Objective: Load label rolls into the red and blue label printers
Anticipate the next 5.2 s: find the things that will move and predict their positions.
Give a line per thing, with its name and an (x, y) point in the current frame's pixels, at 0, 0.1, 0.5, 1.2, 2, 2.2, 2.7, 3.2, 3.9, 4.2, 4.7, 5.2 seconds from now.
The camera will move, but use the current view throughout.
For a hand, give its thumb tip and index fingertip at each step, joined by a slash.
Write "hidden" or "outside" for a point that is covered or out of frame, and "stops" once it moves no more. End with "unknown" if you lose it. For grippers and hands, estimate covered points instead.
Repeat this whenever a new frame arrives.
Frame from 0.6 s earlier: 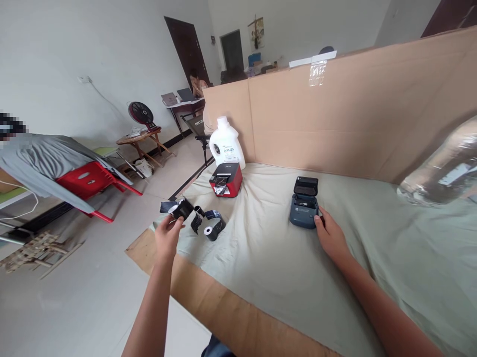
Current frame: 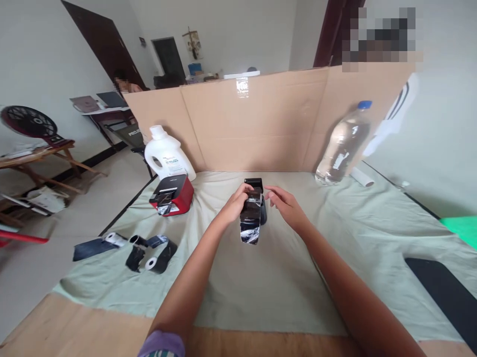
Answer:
blue label printer: (257, 201) (257, 201) (257, 201) (253, 207) (252, 207) (253, 207) (252, 208) (253, 210) (253, 211) (252, 210) (254, 212) (267, 206)
left hand: (246, 196)/(253, 192) (251, 200)/(257, 195) (243, 200)/(246, 191) (243, 217)/(253, 204) (248, 227)/(256, 223) (248, 226)/(255, 222) (248, 225)/(255, 219) (250, 227)/(251, 205) (249, 227)/(249, 204) (249, 227)/(249, 205) (251, 228)/(246, 203) (259, 221)/(262, 201)
right hand: (269, 195)/(262, 190) (263, 199)/(258, 193) (260, 196)/(253, 197) (258, 195)/(257, 189) (259, 201)/(255, 200) (258, 200)/(256, 193) (258, 202)/(257, 193) (256, 202)/(258, 192) (260, 201)/(260, 193) (260, 202)/(259, 194) (264, 207)/(259, 197) (274, 221)/(273, 195)

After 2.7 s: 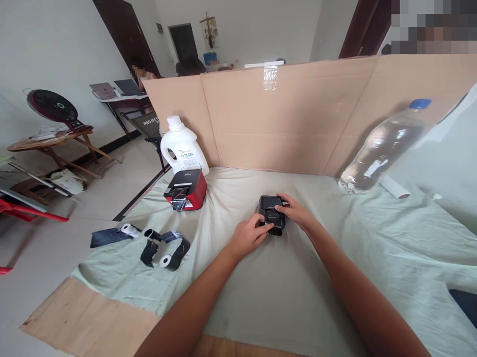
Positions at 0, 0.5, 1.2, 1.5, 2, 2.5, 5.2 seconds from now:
blue label printer: (271, 213) (272, 215) (272, 215) (271, 215) (272, 216) (288, 212) (385, 217)
red label printer: (187, 190) (187, 190) (187, 190) (187, 190) (187, 190) (187, 190) (276, 219)
left hand: (265, 230)/(273, 224) (266, 232)/(269, 209) (266, 232)/(266, 208) (266, 232)/(267, 208) (267, 233)/(263, 205) (278, 228)/(282, 206) (268, 231)/(259, 207)
right hand: (276, 206)/(274, 195) (275, 206)/(275, 195) (278, 206)/(277, 196) (278, 206)/(277, 197) (282, 212)/(277, 200) (295, 230)/(295, 200) unknown

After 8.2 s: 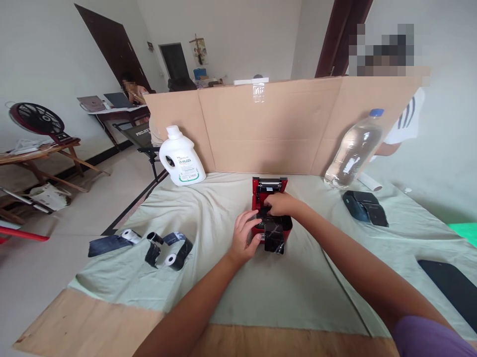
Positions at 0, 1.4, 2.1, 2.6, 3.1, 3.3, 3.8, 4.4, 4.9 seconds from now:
label roll with black strip: (175, 259) (175, 259) (175, 259) (175, 259) (175, 259) (175, 259) (177, 255) (277, 202) (273, 211)
label roll with black strip: (268, 212) (243, 204) (198, 197) (172, 211) stops
left hand: (260, 234)/(262, 222) (244, 212)/(245, 197) (203, 199)/(195, 193) (179, 214)/(171, 209) (179, 211)/(166, 213) (169, 200)/(155, 197) (180, 259)/(175, 254) (281, 206)/(273, 193) (284, 237)/(284, 224)
right hand: (269, 213)/(266, 211) (256, 202)/(246, 202) (223, 241)/(220, 232) (211, 288)/(201, 280) (211, 287)/(201, 279) (210, 287)/(201, 279) (212, 281)/(202, 274) (283, 204)/(274, 201) (276, 206)/(272, 209)

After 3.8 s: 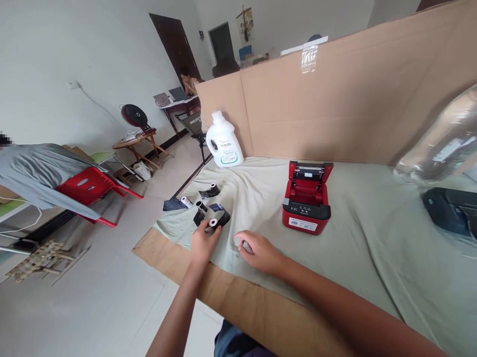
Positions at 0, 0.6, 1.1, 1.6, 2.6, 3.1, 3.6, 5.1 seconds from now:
label roll with black strip: (216, 222) (311, 187) (307, 198) (308, 198) hidden hidden hidden hidden
label roll with black strip: (212, 189) (212, 189) (212, 189) (212, 189) (212, 189) (215, 188) (189, 205) hidden
left hand: (218, 226)/(215, 222) (318, 192)/(311, 179) (317, 225)/(320, 214) (311, 219)/(319, 211) (290, 198)/(289, 189) (222, 190)/(219, 182) (193, 203)/(194, 200) unknown
right hand: (242, 249)/(234, 241) (321, 191)/(310, 187) (314, 195)/(309, 197) (329, 170)/(328, 173) (324, 198)/(321, 183) (329, 197)/(323, 188) (328, 197)/(323, 187) unknown

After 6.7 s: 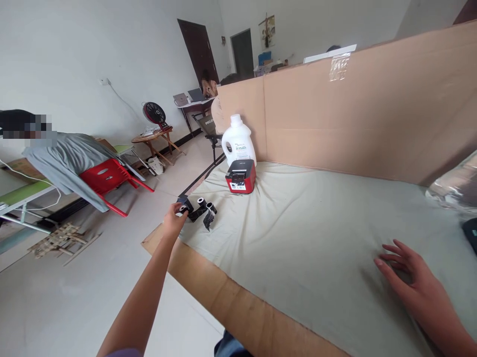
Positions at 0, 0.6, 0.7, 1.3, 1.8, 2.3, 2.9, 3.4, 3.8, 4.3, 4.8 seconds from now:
blue label printer: (471, 233) (471, 233) (471, 233) (471, 233) outside (317, 220) (315, 218) stops
left hand: (186, 211)/(181, 205) (195, 206)/(191, 202) (194, 206)/(189, 201) (443, 246)/(436, 234) (464, 235)/(449, 227) (311, 229)/(305, 215) (307, 225)/(299, 210) (306, 225)/(301, 210) (299, 219)/(298, 209) (297, 216)/(296, 208) (296, 213)/(294, 210)
right hand: (376, 260)/(388, 240) (376, 260)/(388, 240) (376, 260)/(388, 240) outside outside (316, 233)/(325, 218) (315, 239)/(326, 222) (314, 241)/(325, 221) (320, 235)/(324, 217) (331, 203)/(326, 194) (315, 216)/(315, 213)

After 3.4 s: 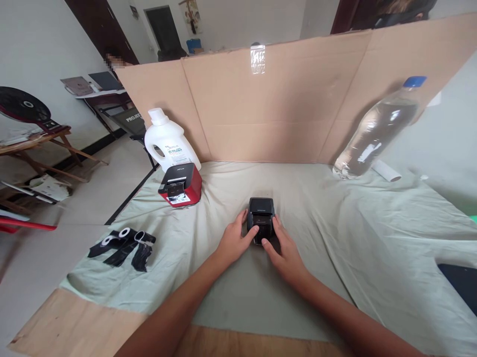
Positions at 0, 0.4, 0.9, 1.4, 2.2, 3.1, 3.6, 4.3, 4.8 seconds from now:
label roll with black strip: hidden hidden (261, 212) (262, 207) (228, 217) (163, 224) (174, 228) (165, 237) (164, 246)
left hand: (255, 226)/(250, 209) (249, 220)/(247, 209) (247, 218)/(246, 208) (245, 215)/(244, 210) (236, 220)/(240, 205) (170, 224)/(164, 225) (178, 225)/(173, 223) (170, 237)/(163, 235) (145, 236)/(143, 234)
right hand: (265, 240)/(272, 215) (268, 232)/(270, 212) (273, 197)/(268, 188) (263, 211)/(264, 207) (239, 212)/(240, 219) (213, 254)/(209, 256) stops

